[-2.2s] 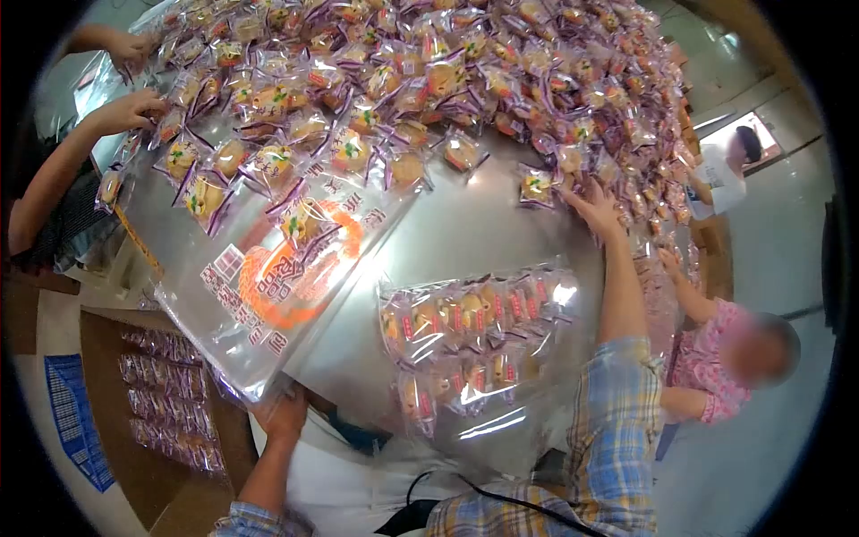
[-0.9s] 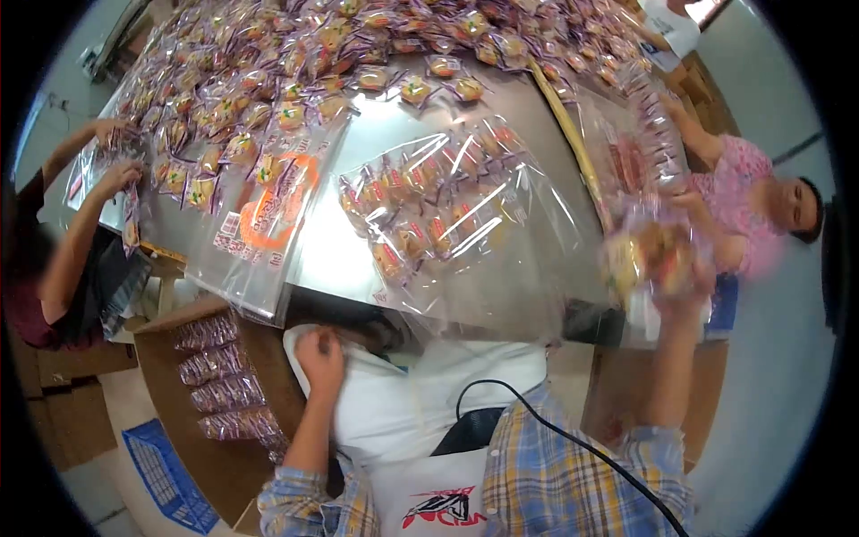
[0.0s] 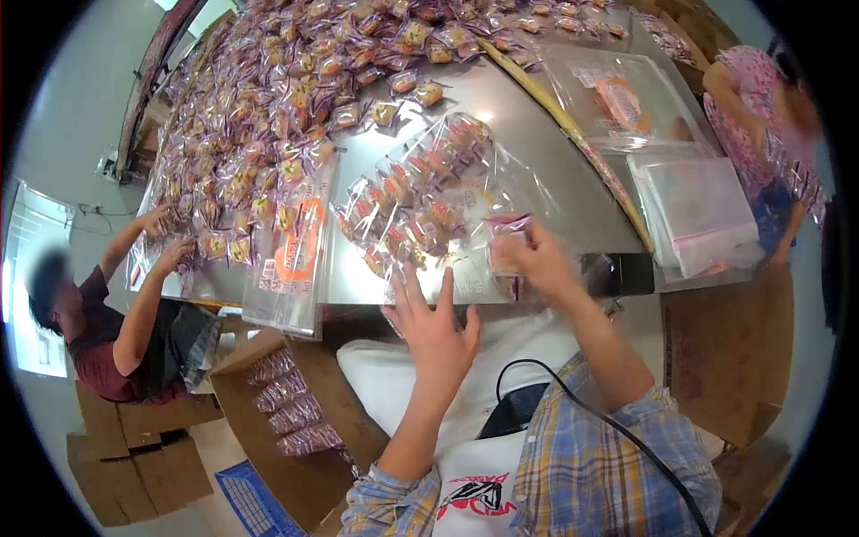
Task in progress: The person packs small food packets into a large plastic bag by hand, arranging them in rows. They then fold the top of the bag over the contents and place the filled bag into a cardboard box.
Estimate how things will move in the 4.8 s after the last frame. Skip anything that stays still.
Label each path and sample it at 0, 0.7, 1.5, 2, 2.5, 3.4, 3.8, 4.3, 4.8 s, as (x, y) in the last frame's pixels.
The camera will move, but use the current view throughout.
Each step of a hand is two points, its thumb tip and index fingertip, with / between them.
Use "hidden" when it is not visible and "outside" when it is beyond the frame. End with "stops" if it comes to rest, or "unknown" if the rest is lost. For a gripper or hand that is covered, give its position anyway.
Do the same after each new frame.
large clear plastic bag: (436, 222) (431, 237) stops
bunch of purple-edged cake packets: (509, 250) (454, 225) (460, 230) (464, 228) (461, 228) (463, 231) (465, 225) (479, 216) (481, 213)
left hand: (471, 313)/(442, 266) (448, 266)/(426, 226) (424, 264)/(388, 238) (400, 262)/(388, 241) (409, 266)/(395, 239) (433, 253)/(418, 218) (458, 249)/(432, 214) (453, 251)/(448, 228) (455, 250)/(447, 226)
right hand: (497, 243)/(497, 221) (439, 242)/(444, 205) (446, 249)/(445, 213) (447, 245)/(449, 209) (444, 248)/(445, 214) (453, 252)/(450, 212) (480, 242)/(469, 201) (481, 223)/(495, 186) (474, 226)/(498, 190)

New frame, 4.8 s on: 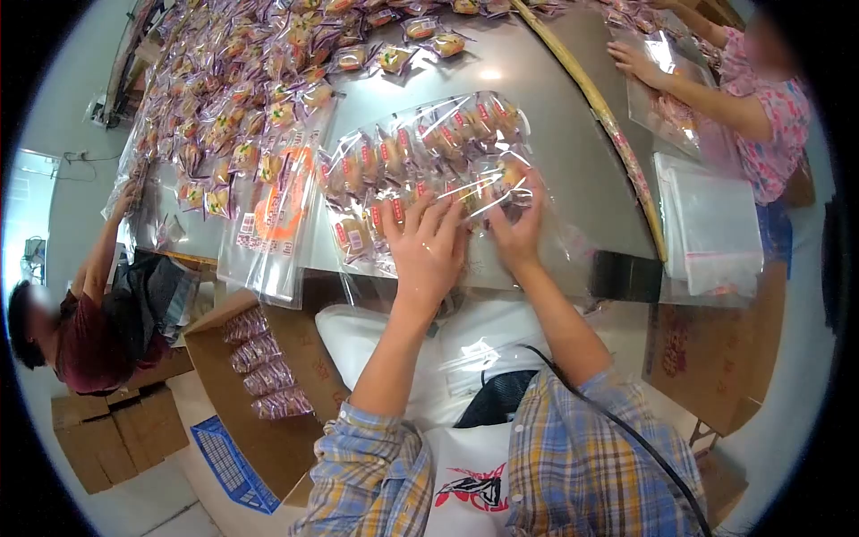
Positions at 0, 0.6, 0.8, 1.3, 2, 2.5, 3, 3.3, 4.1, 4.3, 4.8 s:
left hand: (461, 227)/(456, 199) (479, 222)/(464, 186) (481, 220)/(470, 186) (477, 222)/(464, 190) (502, 215)/(494, 186) (500, 204)/(499, 179) (489, 218)/(490, 170) (467, 219)/(464, 183) (443, 218)/(431, 188) (444, 217)/(432, 185) (433, 218)/(422, 187)
right hand: (486, 202)/(518, 165) (493, 198)/(514, 165) (490, 210)/(509, 173) (507, 210)/(509, 168) (509, 271)/(502, 262) (551, 250)/(561, 229) (501, 350)/(484, 329) (496, 213)/(506, 168) (472, 205)/(488, 169) (478, 207)/(490, 167) (481, 207)/(498, 163)

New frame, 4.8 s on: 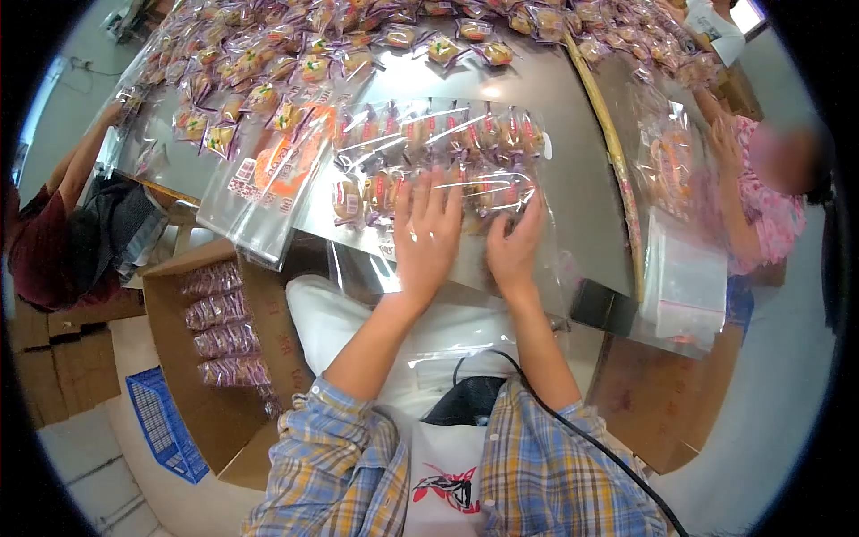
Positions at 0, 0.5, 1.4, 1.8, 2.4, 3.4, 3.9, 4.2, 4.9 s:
large clear plastic bag: (440, 207) (439, 209) (435, 201) (436, 194) (431, 198) (434, 201) (431, 192) (427, 204) (433, 206)
bunch of purple-edged cake packets: (497, 52) (497, 52) (497, 52) (481, 47) (457, 26) (497, 60) (521, 84) (643, 129) (498, 279)
left hand: (452, 211)/(451, 179) (429, 225)/(422, 180) (418, 225)/(417, 190) (434, 229)/(437, 191) (434, 240)/(439, 205) (433, 240)/(440, 205) (430, 231)/(439, 193) (443, 229)/(445, 195) (454, 201)/(468, 180)
right hand: (498, 212)/(526, 177) (479, 212)/(499, 183) (469, 328)/(462, 326) (450, 63)/(477, 23) (459, 41)/(467, 13) (440, 54)/(423, 22) (534, 84)/(510, 49) (622, 168)/(645, 129) (473, 307)/(508, 251)

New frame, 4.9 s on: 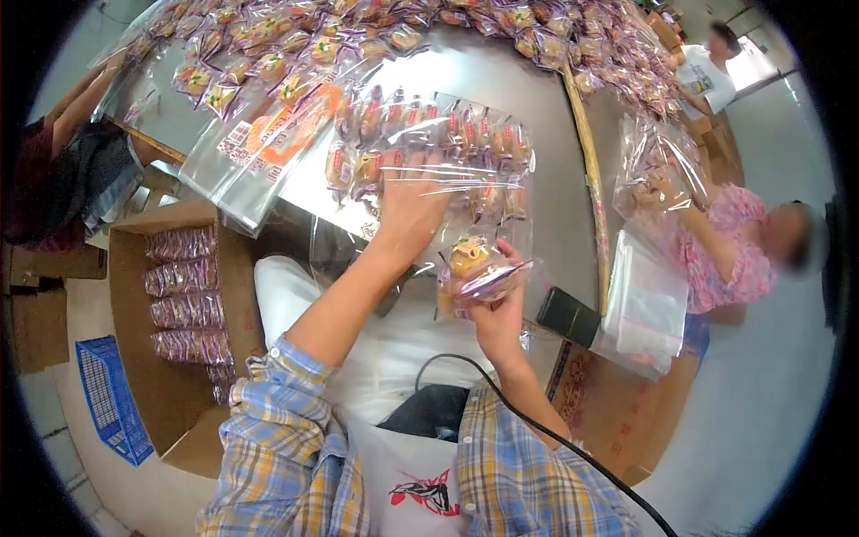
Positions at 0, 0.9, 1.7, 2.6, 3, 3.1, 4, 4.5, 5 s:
bunch of purple-edged cake packets: (476, 273) (460, 230) (456, 217) (563, 184) (589, 292) (497, 319) (457, 232) (467, 225) (471, 234)
left hand: (443, 193)/(460, 175) (426, 193)/(441, 175) (419, 219)/(435, 182) (437, 227)/(437, 180) (426, 219)/(429, 177) (422, 216)/(428, 176) (420, 208)/(428, 167) (426, 217)/(442, 174) (416, 206)/(430, 177)
right hand: (452, 294)/(490, 244) (439, 250)/(474, 193) (433, 226)/(479, 193) (541, 192)/(563, 191) (559, 319)/(545, 261) (462, 354)/(474, 282) (473, 239)/(452, 194) (475, 239)/(461, 204) (489, 241)/(458, 204)

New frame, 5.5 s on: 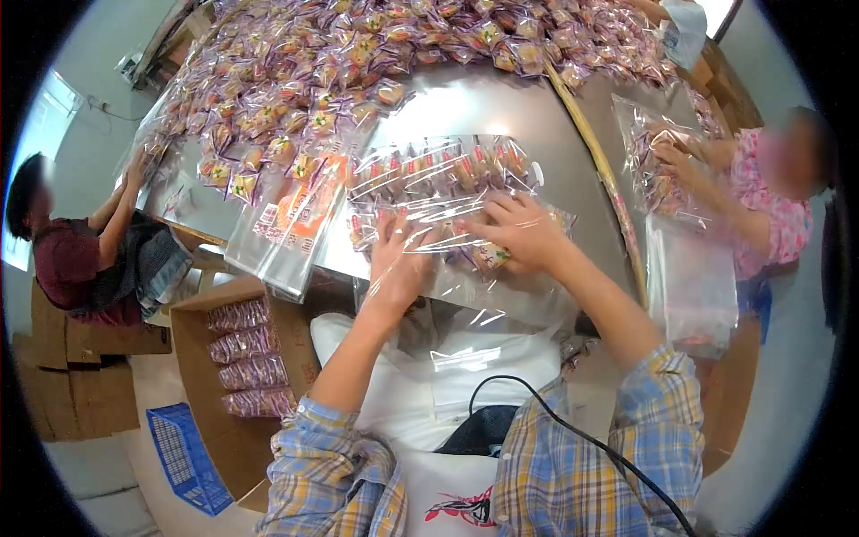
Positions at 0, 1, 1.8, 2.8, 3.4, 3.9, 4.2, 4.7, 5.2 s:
bunch of purple-edged cake packets: (490, 252) (483, 243) (482, 248) (488, 240) (480, 221) (478, 216) (494, 222) (495, 210) (494, 214)
left hand: (428, 250)/(440, 226) (452, 250)/(447, 221) (454, 248)/(444, 220) (450, 235)/(438, 213) (443, 238)/(436, 217) (450, 241)/(446, 202) (460, 241)/(454, 204) (468, 236)/(457, 207) (454, 243)/(453, 204)
right hand: (509, 256)/(467, 224) (496, 248)/(472, 215) (483, 266)/(476, 225) (475, 241)/(481, 226) (461, 245)/(468, 216) (473, 244)/(477, 203) (505, 246)/(499, 203) (500, 232)/(504, 196) (495, 245)/(501, 202)

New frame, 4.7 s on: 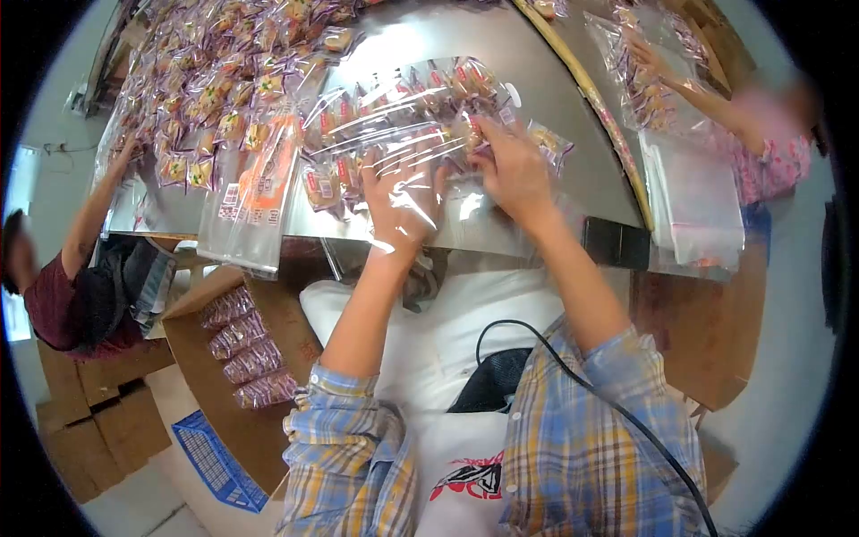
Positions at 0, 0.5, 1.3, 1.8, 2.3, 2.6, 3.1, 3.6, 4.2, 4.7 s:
large clear plastic bag: (416, 168) (421, 171) (419, 165) (416, 168) (417, 165) (415, 164) (420, 152) stops
left hand: (443, 171)/(425, 140) (430, 181)/(420, 138) (386, 187)/(372, 145) (400, 182)/(388, 151) (399, 182)/(387, 146) (402, 174)/(381, 144) (423, 174)/(414, 134) (436, 176)/(428, 133) (441, 168)/(431, 136) (430, 170)/(426, 130)
right hand: (480, 161)/(477, 120) (476, 176)/(475, 127) (424, 164)/(419, 137) (421, 170)/(412, 144) (441, 173)/(423, 149) (432, 166)/(430, 129) (451, 166)/(438, 135) (479, 166)/(479, 133) (471, 158)/(473, 122) (543, 169)/(550, 139)

